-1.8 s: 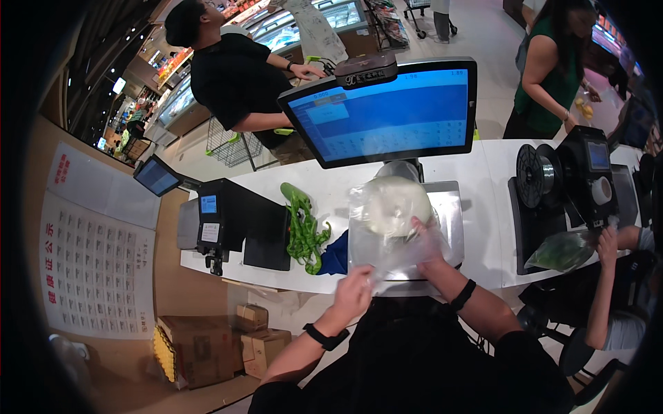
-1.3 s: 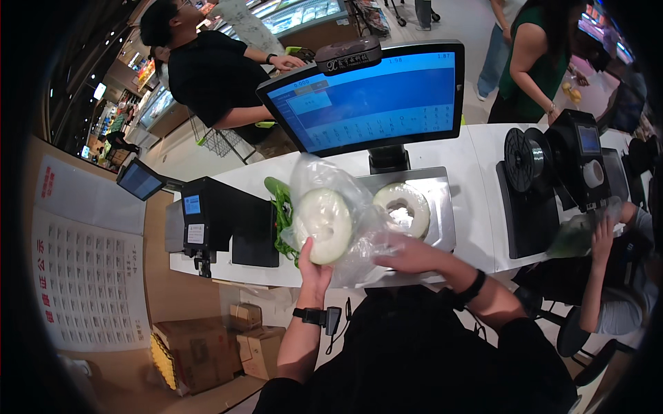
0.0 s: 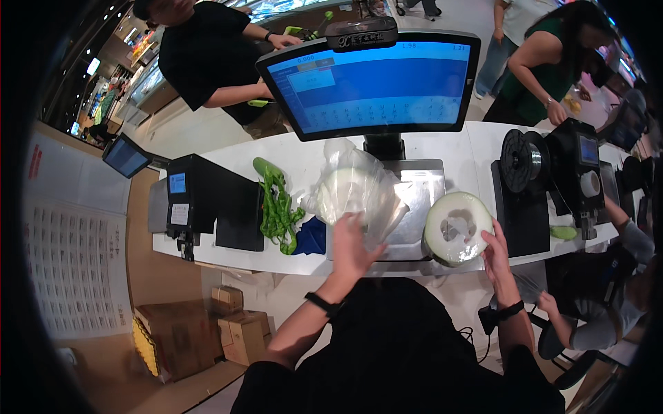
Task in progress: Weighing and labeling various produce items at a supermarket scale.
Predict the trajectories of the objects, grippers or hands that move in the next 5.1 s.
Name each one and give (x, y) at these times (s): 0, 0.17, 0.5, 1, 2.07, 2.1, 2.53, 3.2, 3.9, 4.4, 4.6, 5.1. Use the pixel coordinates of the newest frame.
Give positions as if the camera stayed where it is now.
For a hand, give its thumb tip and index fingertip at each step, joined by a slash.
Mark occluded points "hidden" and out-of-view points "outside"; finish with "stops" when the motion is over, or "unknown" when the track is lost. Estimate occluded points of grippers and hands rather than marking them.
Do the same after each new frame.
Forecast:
round winter melon slice: (458, 227) (441, 238) (381, 247) (351, 208) (343, 194) (341, 195) hidden hidden hidden hidden hidden hidden
clear plastic produce bag: (352, 191) (350, 188) (348, 186) (340, 192) (342, 221) (338, 223) (363, 225) (364, 233) (360, 215) (358, 221) (358, 223) (359, 235)
left hand: (381, 242)/(361, 214) (363, 217)/(359, 211) (326, 200)/(332, 208) (396, 222)/(403, 206) (294, 262)/(287, 267) (284, 258)/(275, 264) (261, 211)/(255, 204) (294, 204)/(295, 202) (386, 246)/(361, 196) (353, 205)/(357, 196) (329, 200)/(340, 204) (334, 216)/(340, 231)
right hand: (483, 232)/(484, 215) (468, 238)/(469, 220) (411, 237)/(402, 215) (386, 209)/(384, 194) (424, 193)/(437, 210) (427, 189)/(440, 209) (447, 143)/(428, 158) (404, 208)/(404, 191) (346, 183)/(353, 186) (458, 216)/(459, 212) (450, 258)/(451, 257) (439, 267)/(441, 266)

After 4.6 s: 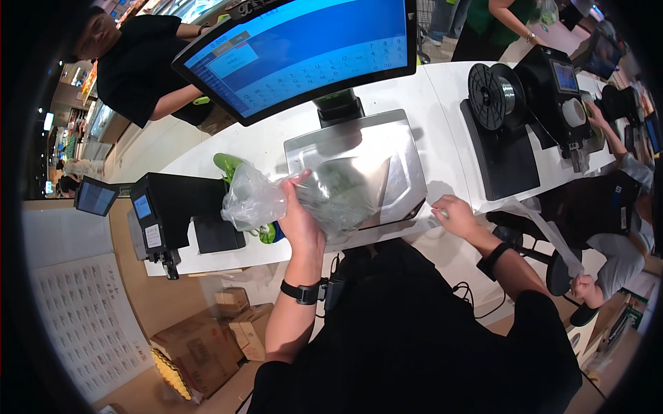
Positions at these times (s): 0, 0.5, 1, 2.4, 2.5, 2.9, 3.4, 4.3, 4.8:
clear plastic produce bag: (323, 197) (324, 213) (327, 211) (295, 208) (304, 208) (292, 217) (249, 256) (252, 245) (270, 231)
white price label: hidden (422, 222) (353, 187) hidden hidden (236, 274) hidden hidden hidden
left hand: (286, 180)/(299, 181) (296, 196)/(306, 210) (277, 203)/(296, 224) (214, 243)/(213, 242) (218, 244)/(214, 243) (220, 271)/(217, 267) (184, 263)/(182, 264) (184, 269)/(180, 262) (170, 244)/(181, 250)
right hand: (435, 211)/(436, 209) (425, 223)/(427, 221) (366, 167)/(373, 158) (233, 256)/(228, 233) (229, 253)/(228, 240) (228, 273)/(228, 260) (206, 271)/(213, 263) (242, 221)/(248, 218) (233, 266)/(221, 232)

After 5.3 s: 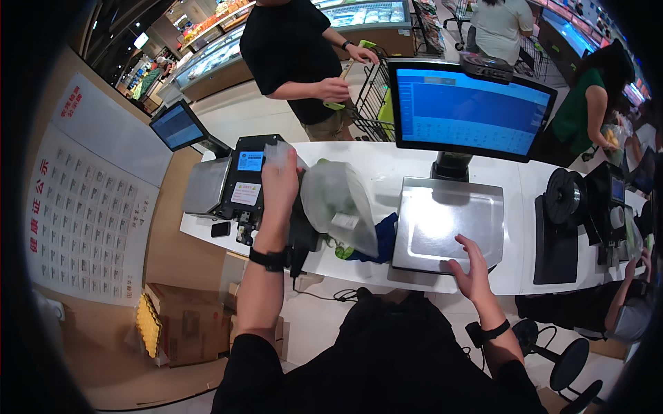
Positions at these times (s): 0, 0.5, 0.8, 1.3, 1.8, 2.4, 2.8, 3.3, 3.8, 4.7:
clear plastic produce bag: (336, 203) (336, 162) (407, 113) (407, 113) (407, 113) (407, 113) hidden hidden hidden hidden
bunch of long green peppers: (341, 246) (341, 246) (341, 246) (341, 246) (343, 208) (343, 197) (435, 214) (451, 224) stops
left hand: (291, 149)/(297, 163) (310, 102)/(315, 113) (312, 94)/(324, 98) (342, 237)/(328, 224) (361, 232)/(343, 224) (367, 223)/(361, 212) (459, 241)/(462, 235) (434, 253)/(436, 259) (437, 254)/(437, 257) (324, 308)/(330, 307)
right hand: (451, 261)/(460, 237) (486, 265)/(494, 246) (478, 267)/(485, 249) (363, 251)/(372, 241) (350, 221)/(369, 214) (340, 223)/(365, 198) (439, 235)/(445, 201) (454, 249)/(459, 213) (464, 252)/(465, 228) (435, 165)/(427, 136)

